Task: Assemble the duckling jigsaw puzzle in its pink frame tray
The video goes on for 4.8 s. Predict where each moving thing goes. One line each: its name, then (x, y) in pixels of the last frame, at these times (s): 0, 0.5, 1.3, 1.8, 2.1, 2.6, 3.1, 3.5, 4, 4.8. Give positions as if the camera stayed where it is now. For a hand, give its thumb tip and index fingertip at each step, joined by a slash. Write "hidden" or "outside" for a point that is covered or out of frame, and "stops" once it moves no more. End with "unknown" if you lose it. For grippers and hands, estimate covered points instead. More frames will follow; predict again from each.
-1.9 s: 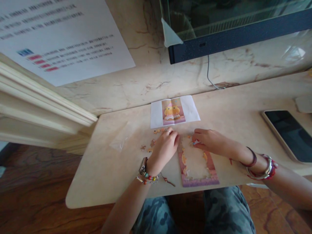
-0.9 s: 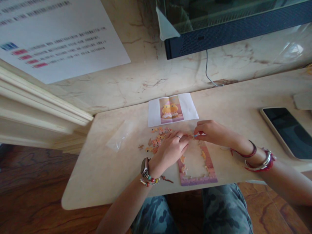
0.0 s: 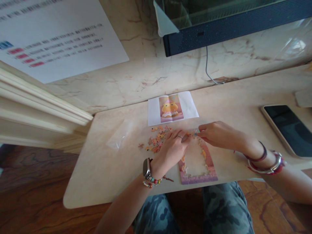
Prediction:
pale blue puzzle piece: hidden hidden hidden hidden hidden hidden hidden hidden (163, 138) (182, 128)
left hand: (187, 145)/(191, 139) (187, 145)/(193, 139) (187, 143)/(193, 139) (164, 125)/(168, 123) (144, 137)/(146, 133) (143, 141)/(146, 138) (155, 137)/(157, 134) (156, 139)/(157, 138) (153, 135)/(155, 135) (156, 132)/(159, 133)
right hand: (205, 135)/(205, 139) (204, 138)/(198, 143) (205, 140)/(198, 141) (197, 109)/(190, 111) (167, 128)/(166, 131) (161, 128)/(162, 131) (165, 133)/(165, 135) unknown

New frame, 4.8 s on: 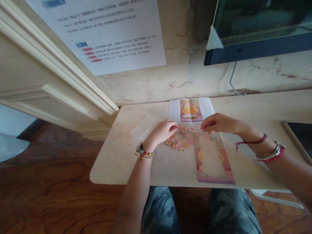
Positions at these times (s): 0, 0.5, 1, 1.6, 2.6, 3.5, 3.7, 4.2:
pale blue puzzle piece: (202, 129) (208, 134) (206, 133) (200, 134) (201, 137) (203, 138) (203, 137) hidden
left hand: (176, 130)/(179, 131) (196, 143)/(199, 141) (195, 145)/(198, 142) (195, 144)/(199, 143) (194, 143)/(199, 143) (195, 145)/(200, 143) (195, 144)/(200, 143) (174, 126)/(177, 126)
right hand: (204, 131)/(203, 133) (211, 135)/(209, 136) (209, 136)/(207, 136) (204, 137)/(199, 134) (203, 139)/(201, 139) (211, 139)/(204, 143) (211, 137)/(204, 141) (210, 132)/(206, 136)

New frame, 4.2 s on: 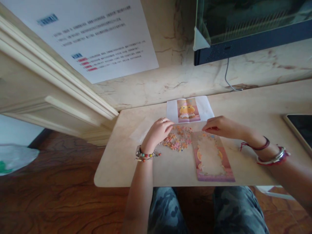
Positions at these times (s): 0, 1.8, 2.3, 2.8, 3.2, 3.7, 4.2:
left hand: (171, 127)/(175, 126) (168, 133)/(169, 134) (176, 142)/(176, 139) (174, 133)/(176, 131) (173, 133)/(177, 129) (178, 135)/(182, 134) (178, 136)/(182, 136)
right hand: (207, 130)/(203, 135) (191, 130)/(190, 131) (190, 134)/(191, 137) (191, 127)/(189, 128) (190, 125)/(189, 128) (188, 128)/(183, 129) (187, 126)/(187, 129)

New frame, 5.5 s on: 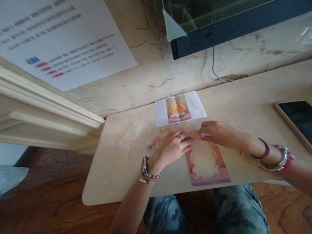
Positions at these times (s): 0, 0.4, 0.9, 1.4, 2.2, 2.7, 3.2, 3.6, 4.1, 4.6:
pastel puzzle piece: hidden hidden hidden hidden hidden hidden (180, 139) (181, 135) (182, 132) (197, 139)
left hand: (191, 149)/(194, 143) (190, 149)/(194, 142) (191, 149)/(196, 141) (192, 149)/(197, 141) (163, 136)/(166, 134) (167, 146)/(169, 144) (172, 146)/(174, 145) (172, 146)/(172, 144) (173, 144)/(174, 141) (185, 147)/(191, 145)
right hand: (203, 138)/(201, 138) (202, 136)/(201, 137) (202, 135)/(200, 137) (209, 143)/(204, 144) (182, 137)/(181, 140) (181, 143)/(185, 145) (181, 144)/(184, 144) (183, 139)/(183, 137) (185, 138)/(185, 135) (200, 144)/(201, 141)

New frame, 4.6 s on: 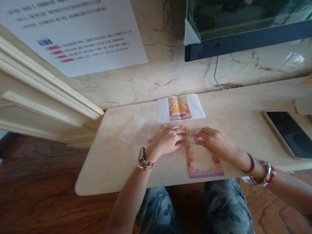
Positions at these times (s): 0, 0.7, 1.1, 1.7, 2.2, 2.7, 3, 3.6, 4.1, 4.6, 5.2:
pink puzzle piece: hidden hidden hidden hidden (158, 138) (198, 136) (195, 138) stops
left hand: (184, 143)/(189, 142) (184, 144)/(190, 142) (169, 130)/(176, 132) (155, 130)/(162, 130) (156, 131)/(164, 132) (166, 132)/(170, 131) (174, 135)/(180, 133) (179, 141)/(185, 139) (183, 144)/(190, 144) (184, 143)/(191, 143) (165, 125)/(169, 125)
right hand: (197, 142)/(198, 139) (199, 142)/(199, 142) (215, 133)/(211, 135) (169, 142)/(168, 145) (165, 144)/(162, 146) (200, 135)/(199, 137) (196, 140)/(195, 141) (199, 142)/(197, 143) (200, 142)/(198, 142) (200, 142)/(200, 143) (192, 128)/(189, 131)

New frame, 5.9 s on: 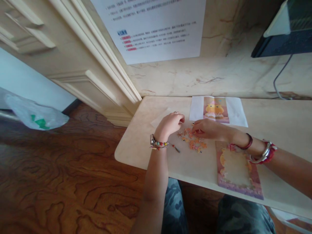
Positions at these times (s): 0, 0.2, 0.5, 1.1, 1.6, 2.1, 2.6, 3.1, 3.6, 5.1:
pink and orange puzzle piece: hidden hidden hidden (201, 136) (239, 144) (238, 146) (238, 147) (247, 147) (243, 146) hidden
left hand: (179, 123)/(183, 124) (180, 126)/(183, 127) (185, 129)/(186, 129) (190, 132)/(190, 131) (226, 148)/(230, 144) (225, 158)/(238, 151) (229, 156)/(236, 151) (230, 155)/(237, 150) (232, 156)/(238, 151) (221, 163)/(232, 139)
right hand: (195, 133)/(194, 137) (197, 129)/(195, 131) (204, 134)/(202, 136) (204, 139)/(203, 140) (245, 148)/(240, 148) (241, 148)/(237, 149) (243, 157)/(239, 155) (252, 160)/(243, 150) (251, 155)/(241, 153) (249, 166)/(243, 146)

